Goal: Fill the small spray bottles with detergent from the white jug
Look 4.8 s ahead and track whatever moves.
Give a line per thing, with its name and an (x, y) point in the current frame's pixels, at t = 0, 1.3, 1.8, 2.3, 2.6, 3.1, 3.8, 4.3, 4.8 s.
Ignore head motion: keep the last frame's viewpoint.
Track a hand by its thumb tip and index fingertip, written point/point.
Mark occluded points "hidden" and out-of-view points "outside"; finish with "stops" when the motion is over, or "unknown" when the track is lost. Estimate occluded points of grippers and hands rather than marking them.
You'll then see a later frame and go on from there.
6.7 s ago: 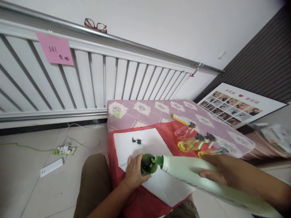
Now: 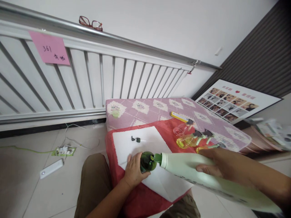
white detergent jug: (202, 174) (189, 155) (176, 140) (167, 130) stops
black pump head with tube: (138, 140) (138, 140) (138, 140) (138, 140) (138, 140) (139, 138) (172, 144) (155, 153) (153, 155)
left hand: (147, 172)/(142, 153) (144, 171)/(141, 153) (140, 169)/(140, 154) (142, 170)/(140, 154) stops
right hand: (195, 164)/(203, 167) (196, 150)/(194, 148) unknown

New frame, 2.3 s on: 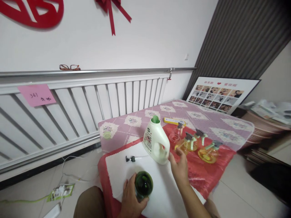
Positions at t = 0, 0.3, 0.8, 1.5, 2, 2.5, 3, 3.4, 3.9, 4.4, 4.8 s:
black pump head with tube: (132, 159) (132, 159) (132, 156) (156, 156) (145, 171) (146, 174) (146, 173) (147, 178) stops
right hand: (168, 152)/(171, 148) (143, 158)/(144, 158) (129, 156)/(129, 152) (153, 164)/(153, 156) (144, 177)/(143, 167) (144, 181)/(143, 173) (144, 183)/(145, 168) (143, 184)/(144, 175) (143, 184)/(143, 175) (142, 180)/(144, 175) (143, 181)/(144, 173)

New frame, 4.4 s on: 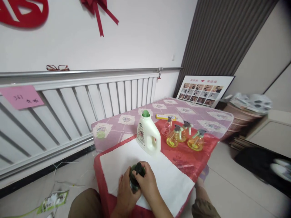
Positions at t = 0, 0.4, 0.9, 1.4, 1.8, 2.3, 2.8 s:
dark green bottle: (135, 178) (136, 178) (136, 177) (137, 178) (137, 177) (136, 178) (144, 173)
black pump head with tube: (140, 169) (140, 169) (138, 167) (139, 166) (139, 165) (138, 166) (148, 164)
right hand: (136, 171)/(137, 166) (137, 172)/(137, 165) (137, 171)/(138, 165) (137, 171)/(137, 166) (137, 172)/(140, 160) (137, 188)/(140, 163) (143, 184)/(148, 161)

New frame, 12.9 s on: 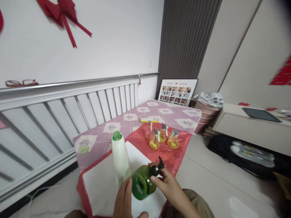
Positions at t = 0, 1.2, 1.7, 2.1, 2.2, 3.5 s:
dark green bottle: (143, 183) (133, 202) (127, 205) (122, 208) (122, 207) (94, 148)
black pump head with tube: (157, 168) (138, 180) (129, 176) (130, 171) (134, 164) (143, 172)
left hand: (135, 208)/(128, 181) (131, 210)/(123, 187) unknown
right hand: (151, 175)/(149, 165) (137, 187)/(138, 170) (130, 180)/(127, 166) (126, 177)/(127, 164) (130, 170)/(130, 160) (144, 174)/(143, 173)

